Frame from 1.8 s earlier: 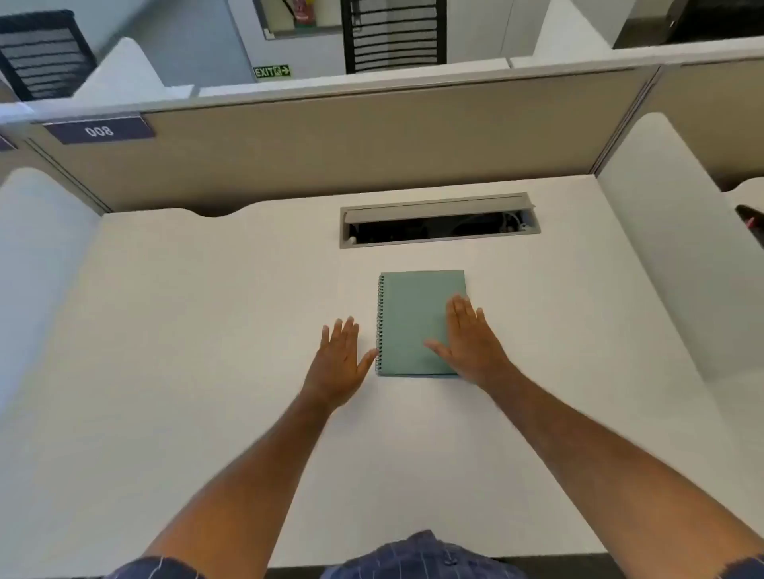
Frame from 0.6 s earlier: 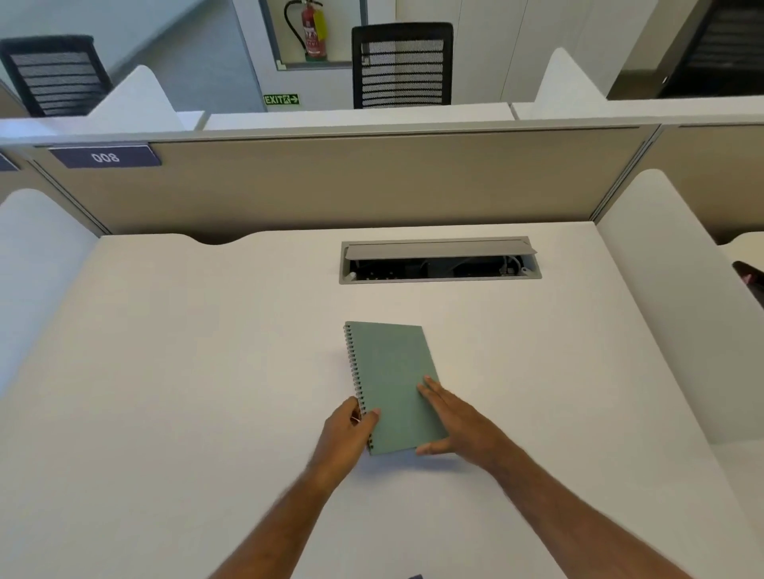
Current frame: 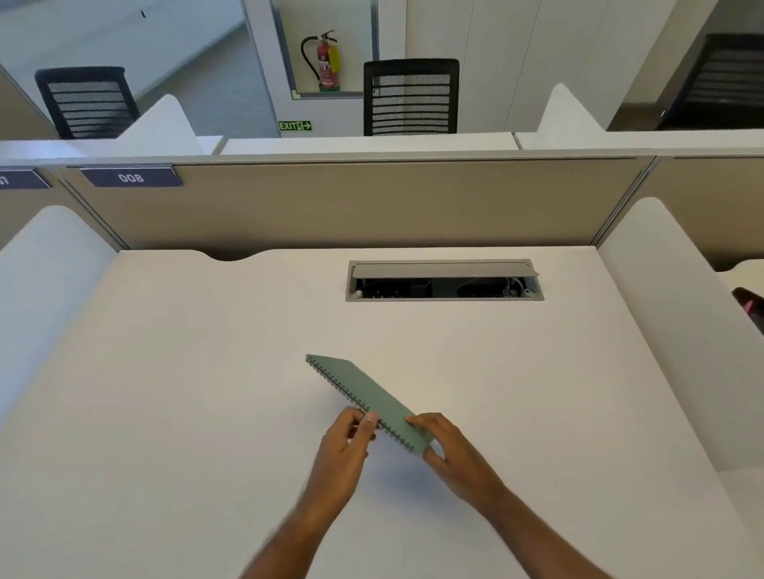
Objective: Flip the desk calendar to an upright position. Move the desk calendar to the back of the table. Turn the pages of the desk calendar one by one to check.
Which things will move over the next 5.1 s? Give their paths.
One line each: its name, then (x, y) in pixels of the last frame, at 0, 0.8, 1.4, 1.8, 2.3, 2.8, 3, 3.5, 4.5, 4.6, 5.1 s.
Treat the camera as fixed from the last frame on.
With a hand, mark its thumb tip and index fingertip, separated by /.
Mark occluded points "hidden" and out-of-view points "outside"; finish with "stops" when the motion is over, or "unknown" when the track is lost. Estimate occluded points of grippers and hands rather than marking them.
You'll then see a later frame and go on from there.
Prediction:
spiral-bound desk calendar: (371, 401) (396, 384) (394, 396) (376, 390) (317, 336) (301, 307) (301, 306) (302, 308) (302, 318) (302, 318) (301, 302)
left hand: (369, 412)/(375, 423) (338, 389)/(326, 359) (331, 398)/(329, 387) (323, 406)/(310, 391) (282, 359)/(260, 343) (265, 324)/(248, 306) (267, 328)/(248, 313) (265, 349)/(248, 324) (251, 342)/(256, 340) (243, 334)/(257, 332) (206, 281)/(233, 277)
right hand: (425, 447)/(408, 420) (451, 403)/(442, 384) (449, 403)/(460, 393) (422, 404)/(429, 374) (372, 342)/(365, 319) (351, 315)/(348, 294) (352, 316)/(349, 294) (356, 318)/(348, 295) (368, 276)/(342, 294) (370, 274)/(345, 292) (376, 274)/(354, 292)

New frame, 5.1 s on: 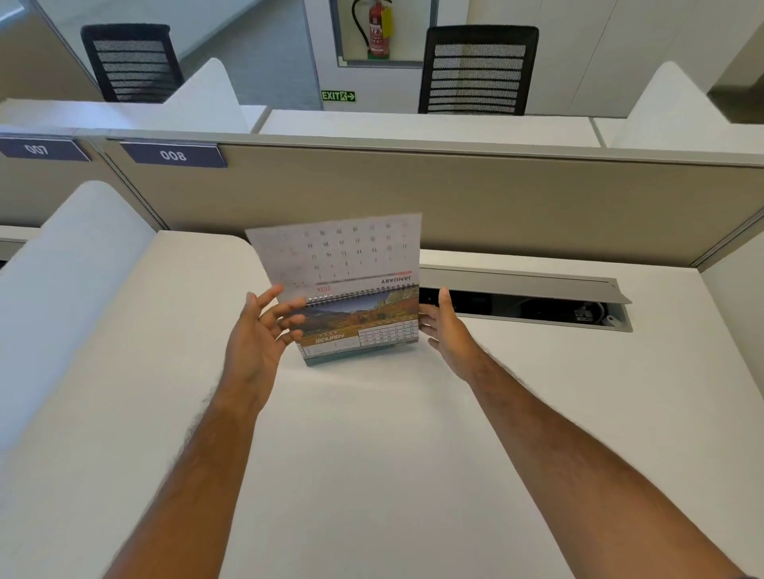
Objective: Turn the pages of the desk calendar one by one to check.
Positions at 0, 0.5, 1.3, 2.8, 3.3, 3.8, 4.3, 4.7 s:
spiral-bound desk calendar: (356, 320) (353, 324) (354, 334) (354, 320) (354, 323) (354, 325) (354, 336) (354, 337)
left hand: (254, 293)/(282, 287) (272, 334)/(268, 326) (303, 360)/(300, 361) (246, 303)/(293, 299) (297, 344)/(288, 332) (307, 360)/(301, 342) (298, 363)/(297, 359) (291, 361)/(301, 358)

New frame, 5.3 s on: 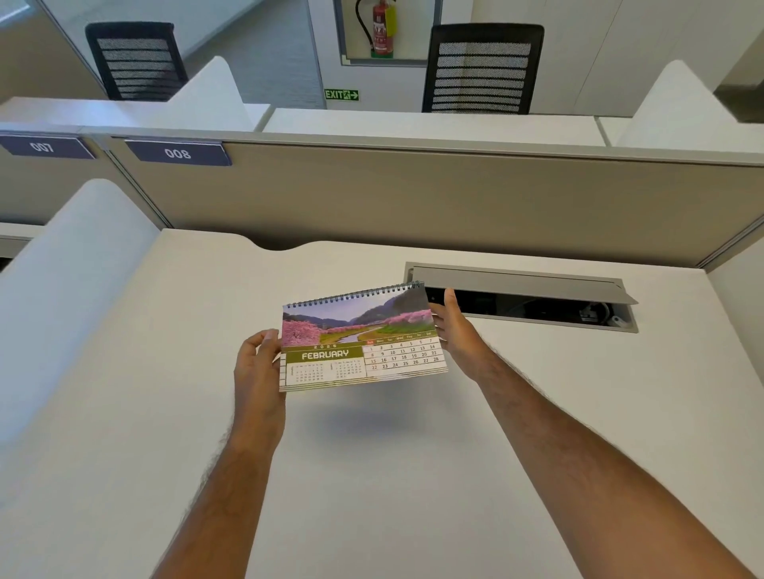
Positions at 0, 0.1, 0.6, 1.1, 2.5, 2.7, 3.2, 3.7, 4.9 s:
spiral-bound desk calendar: (359, 338) (360, 329) (359, 318) (358, 321) (360, 337) (359, 321) (358, 317) (357, 323) (358, 334)
left hand: (270, 333)/(280, 333) (265, 329)/(279, 328) (258, 304)/(262, 297) (298, 341)/(285, 326) (267, 338)/(310, 339) (246, 321)/(296, 316) (251, 301)/(290, 297) (286, 328)/(279, 320) (305, 355)/(304, 358)

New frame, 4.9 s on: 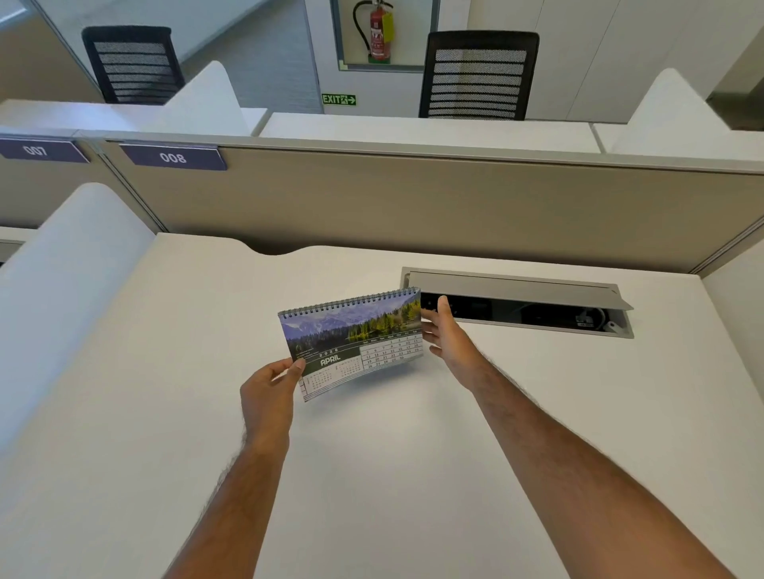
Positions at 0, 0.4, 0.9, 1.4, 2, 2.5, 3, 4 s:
spiral-bound desk calendar: (353, 340) (356, 344) (354, 327) (354, 321) (354, 328) (353, 338) (354, 338) (354, 324)
left hand: (300, 361)/(299, 364) (298, 347)/(310, 355) (231, 318)/(299, 312) (248, 308)/(294, 303) (309, 356)/(292, 344) (299, 366)/(297, 365) (299, 365)/(300, 365) (275, 317)/(285, 306)

